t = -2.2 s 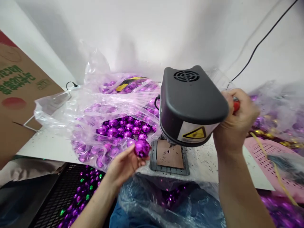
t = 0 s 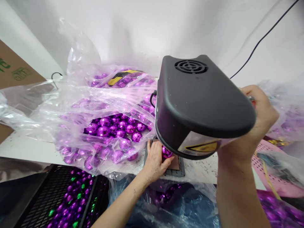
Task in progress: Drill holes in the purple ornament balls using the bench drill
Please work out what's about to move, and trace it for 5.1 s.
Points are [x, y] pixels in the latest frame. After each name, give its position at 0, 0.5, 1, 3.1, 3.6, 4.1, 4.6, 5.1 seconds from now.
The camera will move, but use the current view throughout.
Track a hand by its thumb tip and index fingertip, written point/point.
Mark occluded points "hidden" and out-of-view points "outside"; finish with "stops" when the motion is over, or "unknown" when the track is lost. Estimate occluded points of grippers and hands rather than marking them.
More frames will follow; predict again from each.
purple faceted ornament ball: [167, 151] [166, 151] [165, 153] [155, 178] hidden hidden hidden hidden
purple faceted ornament ball: hidden hidden hidden hidden hidden hidden [126, 134] [155, 153]
drill feed lever with red grip: [252, 101] [242, 144] [233, 181] hidden hidden hidden hidden hidden
left hand: [172, 156]/[171, 147] [172, 156]/[171, 146] [172, 156]/[170, 147] [161, 189]/[155, 166] [166, 209]/[163, 177] [128, 132]/[132, 123] [123, 134]/[128, 125] [158, 155]/[155, 145]

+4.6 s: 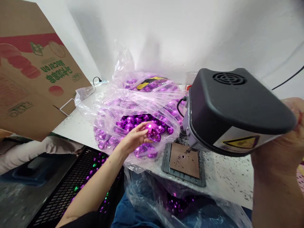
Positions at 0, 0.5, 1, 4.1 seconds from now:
purple faceted ornament ball: [152, 130] [176, 154] [187, 156] [187, 155]
left hand: [150, 130]/[154, 123] [179, 156]/[176, 146] [190, 162]/[188, 149] [193, 160]/[190, 147]
right hand: [277, 103]/[267, 119] [285, 99]/[270, 119] [302, 99]/[263, 118] [288, 111]/[280, 128]

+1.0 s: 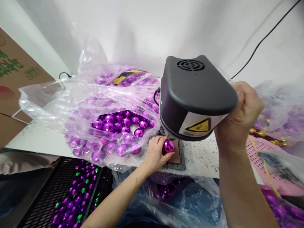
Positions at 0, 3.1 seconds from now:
right hand: [241, 82]/[220, 102] [235, 94]/[231, 110]

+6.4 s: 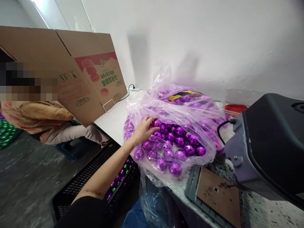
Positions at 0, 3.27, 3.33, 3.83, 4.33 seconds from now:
purple faceted ornament ball: hidden hidden hidden [167, 132] [187, 157]
left hand: [158, 128]/[158, 120] [165, 134]/[167, 133] [160, 127]/[162, 128] [165, 131]/[168, 126] [183, 148]/[192, 155]

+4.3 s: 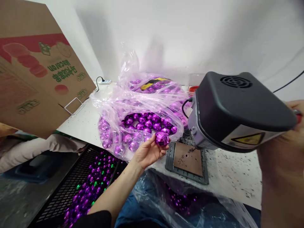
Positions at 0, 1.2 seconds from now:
purple faceted ornament ball: [162, 139] [190, 154]
left hand: [157, 132]/[166, 136] [193, 158]/[191, 147]
right hand: [274, 107]/[264, 111] [278, 99]/[264, 115]

